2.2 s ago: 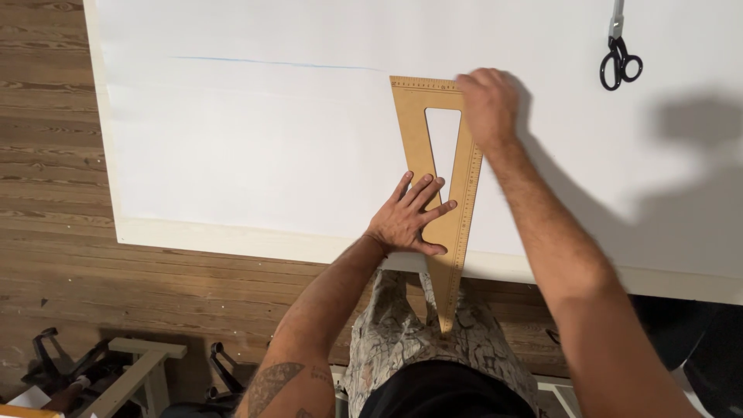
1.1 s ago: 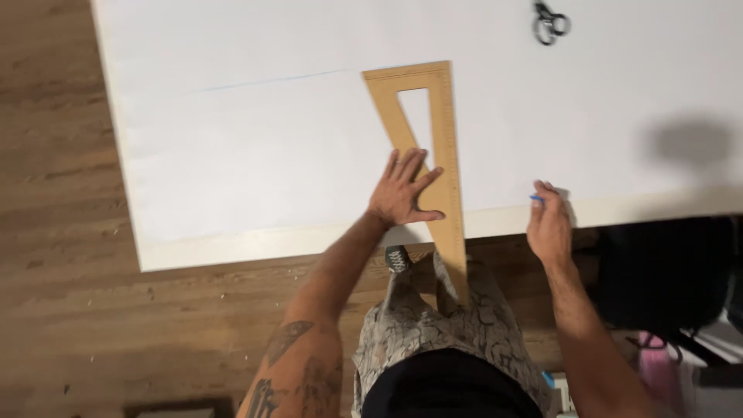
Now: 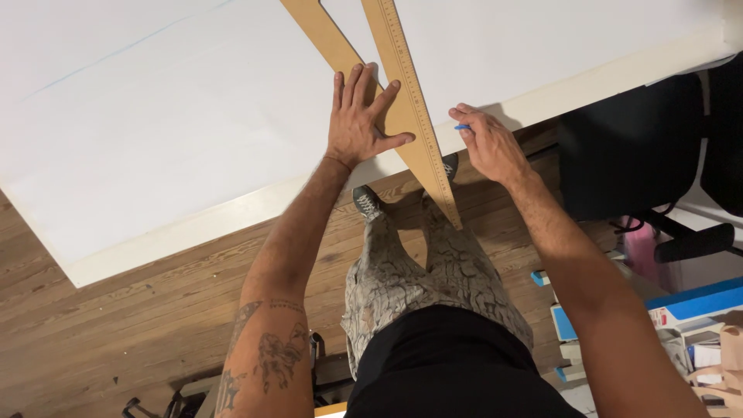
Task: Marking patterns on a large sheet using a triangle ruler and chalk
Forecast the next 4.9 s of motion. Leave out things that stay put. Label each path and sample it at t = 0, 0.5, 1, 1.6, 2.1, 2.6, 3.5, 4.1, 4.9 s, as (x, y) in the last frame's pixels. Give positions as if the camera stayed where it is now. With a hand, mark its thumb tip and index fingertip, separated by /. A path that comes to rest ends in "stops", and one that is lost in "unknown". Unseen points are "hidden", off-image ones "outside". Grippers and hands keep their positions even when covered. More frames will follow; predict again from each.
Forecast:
wooden triangle ruler: (370, 64) (389, 50) (388, 49) (382, 48) (385, 38) (378, 42) (472, 23) (494, 12) (492, 2)
blue tailor's chalk: (462, 127) (495, 124) outside outside outside outside (608, 23) (611, 22) outside
left hand: (413, 138)/(398, 83) (429, 127)/(416, 69) (426, 129)/(413, 68) (421, 125)/(406, 65) (422, 117)/(409, 57) (420, 122)/(405, 60) (506, 97)/(491, 38) (527, 87)/(512, 26) (533, 88)/(518, 20)
right hand: (462, 130)/(459, 124) (496, 127)/(488, 115) outside outside outside outside (618, 25)/(609, 16) (621, 24)/(612, 15) outside

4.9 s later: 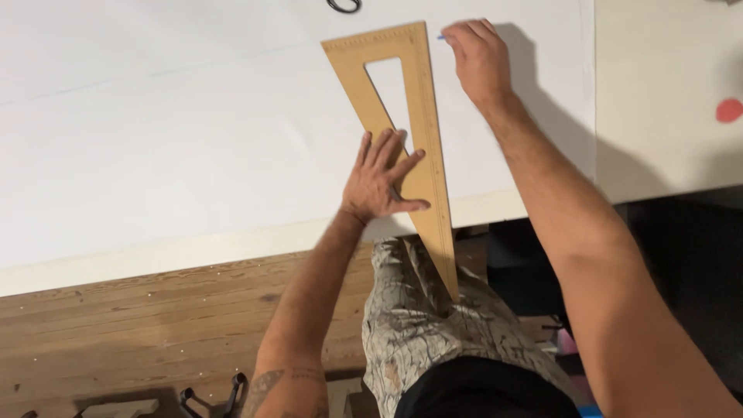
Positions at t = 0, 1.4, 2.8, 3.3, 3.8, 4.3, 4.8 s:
wooden triangle ruler: (399, 130) (397, 132) (517, 112) (511, 109) (517, 105) (510, 110) (511, 112)
blue tailor's chalk: (442, 38) (632, 14) (616, 123) (621, 118) outside hidden hidden
left hand: (426, 210)/(423, 148) (425, 211)/(422, 151) (542, 194)/(540, 136) (539, 194)/(537, 135) (546, 188)/(541, 127) (537, 189)/(535, 130) (530, 196)/(522, 134)
right hand: (450, 35)/(444, 31) (633, 16)/(641, 0) (625, 129)/(622, 122) (631, 125)/(628, 116) outside (557, 5)/outside (448, 30)/(430, 18)

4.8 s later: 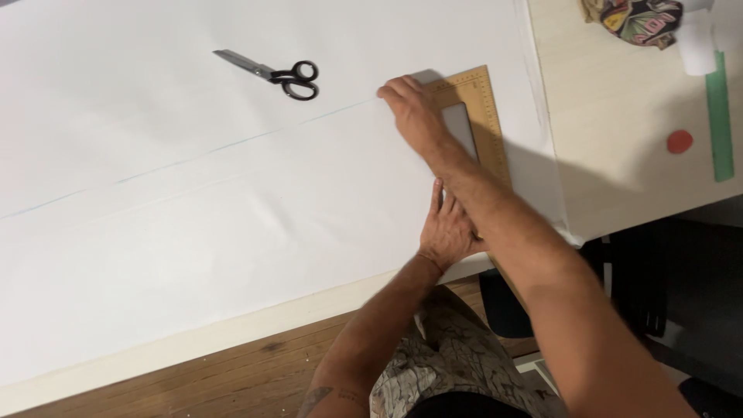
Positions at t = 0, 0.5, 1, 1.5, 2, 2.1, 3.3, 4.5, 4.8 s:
wooden triangle ruler: (470, 166) (465, 168) (411, 268) (377, 327) outside outside outside outside outside
blue tailor's chalk: hidden hidden (612, 291) (500, 292) (361, 359) (303, 391) (92, 270) outside outside
left hand: (501, 245)/(484, 186) (502, 244)/(491, 189) (458, 331)/(430, 266) (383, 339)/(391, 323) outside outside outside outside outside
right hand: (399, 101)/(380, 93) (621, 47)/(611, 30) (621, 297)/(620, 283) (507, 296)/(501, 288) (365, 366)/(360, 350) (303, 398)/(298, 385) (95, 279)/(98, 265) outside outside

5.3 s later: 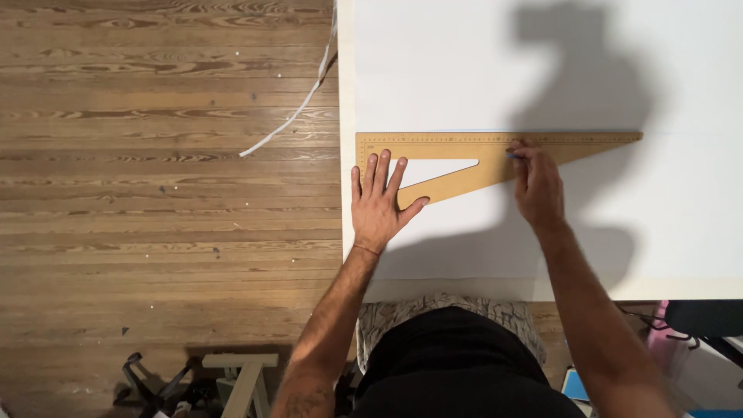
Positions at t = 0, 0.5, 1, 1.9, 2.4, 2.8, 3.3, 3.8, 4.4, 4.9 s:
blue tailor's chalk: (512, 153) (512, 159) (510, 158) (508, 159) (506, 162) (386, 133) hidden hidden hidden hidden
left hand: (430, 199)/(404, 158) (433, 200)/(407, 158) (437, 215)/(407, 174) (430, 209)/(392, 169) (431, 210)/(392, 169) (428, 208)/(383, 166) stops
right hand: (515, 159)/(516, 154) (513, 161)/(515, 159) (515, 162)/(514, 159) (511, 164)/(512, 161) (511, 164)/(514, 162) (391, 136)/(386, 131) (358, 143)/(351, 135) (478, 143)/(474, 133) (419, 147)/(409, 140) (565, 139)/(558, 134)

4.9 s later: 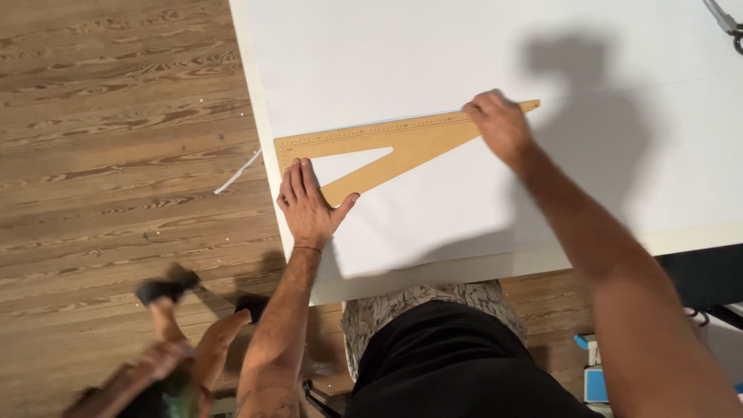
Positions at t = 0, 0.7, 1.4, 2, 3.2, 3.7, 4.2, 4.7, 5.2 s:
wooden triangle ruler: (380, 151) (394, 149) (573, 142) (615, 117) (623, 113) (616, 112) (618, 115) (625, 115) (631, 159)
blue tailor's chalk: hidden (653, 201) (715, 150) (718, 112) (573, 90) (639, 81) (707, 71) outside outside
left hand: (358, 196)/(305, 161) (371, 199)/(317, 158) (530, 182)/(494, 133) (577, 167)/(528, 124) (581, 163)/(532, 123) (579, 166)/(528, 127) (578, 165)/(529, 128) (580, 164)/(536, 125) (571, 229)/(561, 196)
right hand: (473, 112)/(466, 109) (637, 202)/(639, 195) (693, 149)/(690, 143) (696, 119)/(694, 113) (579, 91)/(576, 85) (514, 110)/(512, 107) (539, 110)/(536, 103) outside outside

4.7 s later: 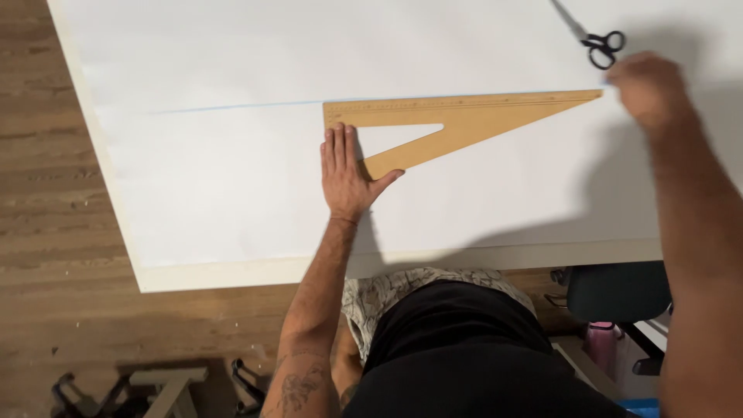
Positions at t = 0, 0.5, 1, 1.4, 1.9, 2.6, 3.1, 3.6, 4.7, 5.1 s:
wooden triangle ruler: (431, 127) (433, 174) (381, 209) (362, 212) (367, 217) (367, 217) (367, 217) (367, 217) (241, 237) (229, 235)
blue tailor's chalk: (607, 81) (627, 184) (511, 171) (548, 162) (593, 89) (481, 4) (481, 4) (481, 4) hidden hidden
left hand: (403, 174)/(347, 129) (388, 240)/(367, 206) (314, 250)/(303, 228) (342, 229)/(299, 221) (333, 275)/(295, 262) (323, 282)/(291, 273) (336, 220)/(302, 206) (323, 258)/(286, 255) (186, 294)/(152, 281) (168, 304)/(135, 292)
right hand: (627, 83)/(610, 74) (626, 183)/(623, 176) (508, 172)/(508, 158) (550, 155)/(545, 153) (586, 86)/(581, 77) outside outside (485, 200)/(494, 176) (298, 251)/(284, 217) (280, 242)/(264, 216)

